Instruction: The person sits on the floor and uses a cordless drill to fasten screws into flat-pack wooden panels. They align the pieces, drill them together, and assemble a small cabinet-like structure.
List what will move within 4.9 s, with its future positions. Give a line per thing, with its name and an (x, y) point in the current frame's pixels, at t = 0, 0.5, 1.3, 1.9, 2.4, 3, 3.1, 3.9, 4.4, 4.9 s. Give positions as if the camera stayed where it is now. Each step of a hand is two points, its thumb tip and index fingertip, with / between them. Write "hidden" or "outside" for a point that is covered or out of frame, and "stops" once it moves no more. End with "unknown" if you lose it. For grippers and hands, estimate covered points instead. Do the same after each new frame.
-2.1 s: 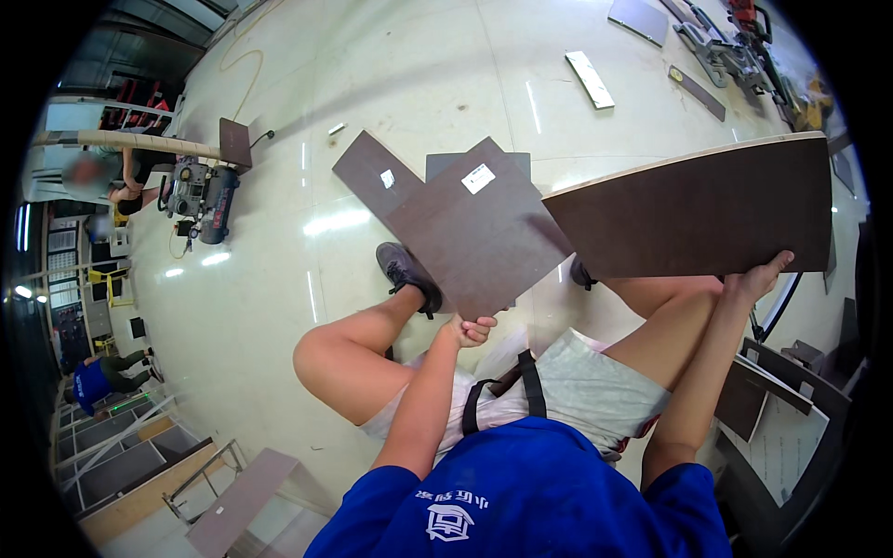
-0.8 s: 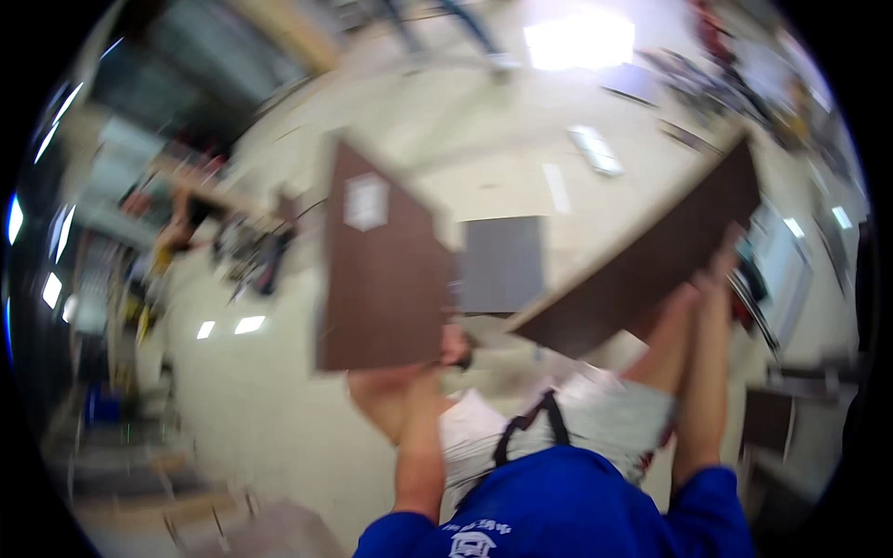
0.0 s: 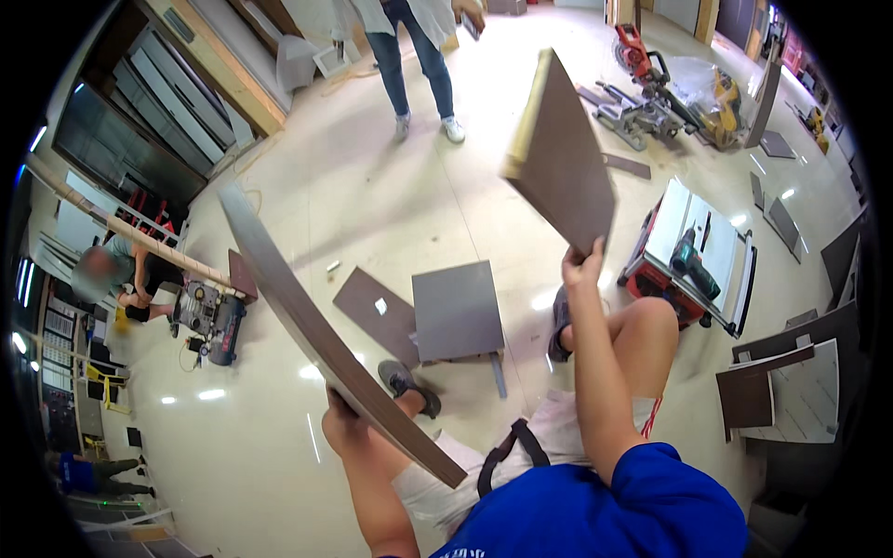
brown wooden panel with white label: (324, 342) (425, 311) (425, 332) (427, 333) (429, 336) (434, 329) stops
dark brown wooden panel with raw edge: (565, 160) (519, 278) (496, 326) (496, 338) stops
left hand: (329, 388)/(345, 377) (378, 373)/(378, 362) (381, 365)/(380, 359) (387, 367)/(383, 361) (390, 369)/(385, 363) (394, 363)/(386, 358) stops
right hand: (602, 236)/(592, 230) (550, 300)/(536, 297) (543, 334)/(528, 333) (537, 339)/(522, 341) stops

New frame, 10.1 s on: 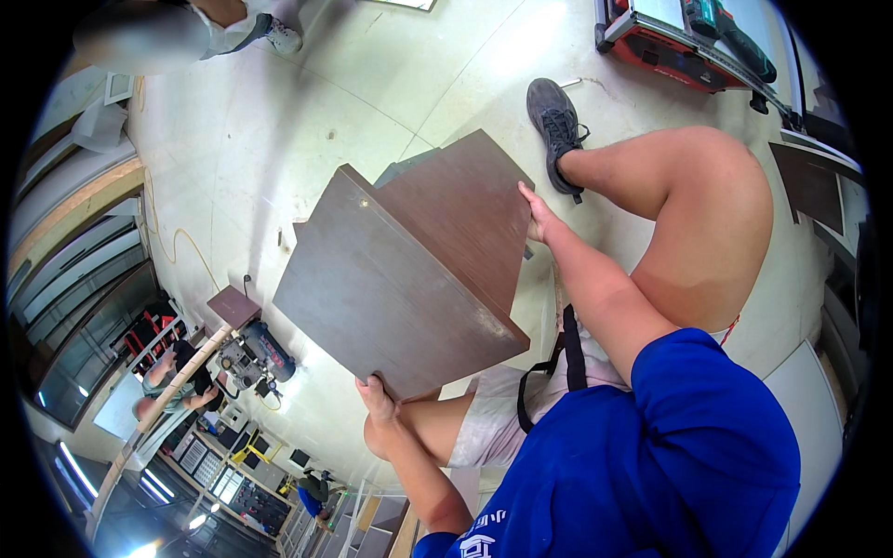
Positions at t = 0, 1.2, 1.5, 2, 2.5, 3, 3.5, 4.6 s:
brown wooden panel with white label: (385, 290) (391, 260) (404, 240) (392, 288) (392, 288) (392, 288) (392, 288) (410, 257)
dark brown wooden panel with raw edge: (462, 211) (588, 134) (595, 144) (577, 179) (517, 242) (520, 237) (523, 212) (493, 196)
left hand: (371, 380)/(368, 351) (401, 324)/(399, 316) (415, 304)/(417, 302) (458, 364)/(439, 315) (529, 322)/(487, 286) (549, 225)/(513, 211) (392, 292)/(372, 290) (371, 288)/(373, 289)
right hand: (518, 181)/(499, 192) (526, 158)/(518, 165) (536, 151)/(525, 158) (563, 165)/(540, 174) (542, 185)/(544, 154) (574, 300)/(545, 245) (576, 259)/(549, 197) (481, 183)/(452, 135)

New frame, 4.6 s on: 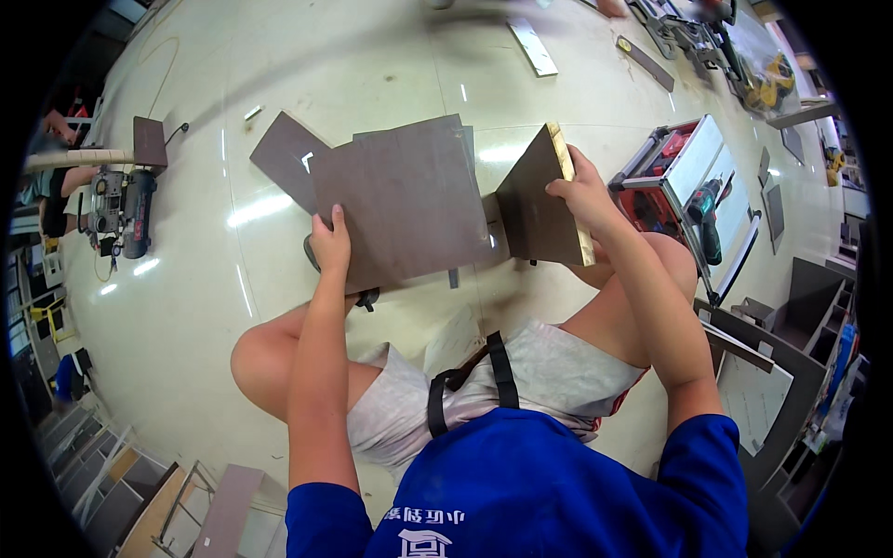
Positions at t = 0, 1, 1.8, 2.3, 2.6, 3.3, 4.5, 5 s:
brown wooden panel with white label: (402, 204) (409, 210) (419, 233) (419, 233) (419, 233) (417, 196) (411, 234) (413, 220)
left hand: (338, 205)/(328, 211) (346, 209)/(335, 216) (428, 489)/(285, 556) outside outside (366, 201)/(328, 182) (357, 228)/(328, 206) (357, 225)/(323, 190)
right hand: (550, 185)/(548, 147) (556, 208)/(559, 166) (559, 199)/(561, 161) (560, 189)/(563, 155) (564, 186)/(564, 152) (575, 198)/(576, 165) (562, 215)/(556, 168) (558, 184)/(556, 143)

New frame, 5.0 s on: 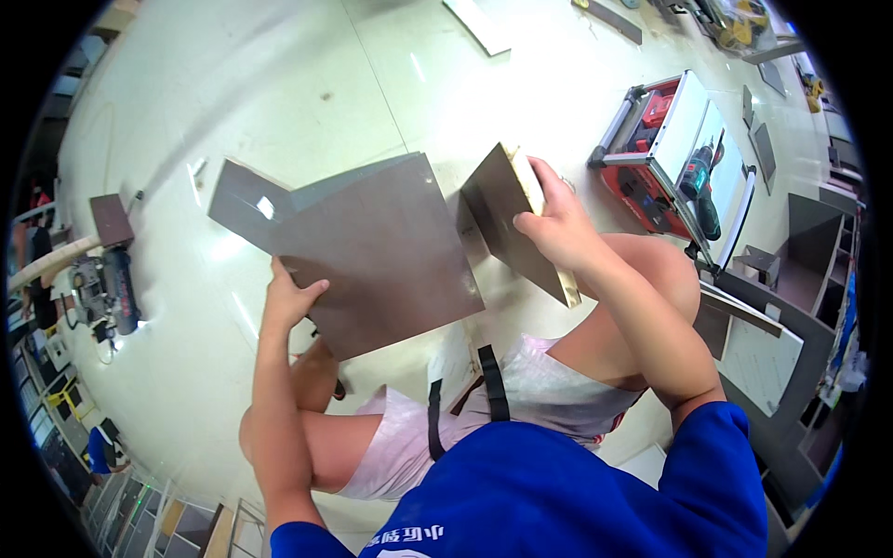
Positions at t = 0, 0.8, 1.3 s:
brown wooden panel with white label: (381, 254) (360, 270) (360, 270)
dark brown wooden panel with raw edge: (513, 220) (504, 179) (505, 176)
left hand: (322, 282)/(280, 250) outside/(554, 557) outside
right hand: (526, 214)/(518, 159) (527, 161)/(514, 110) (521, 162)/(513, 105)

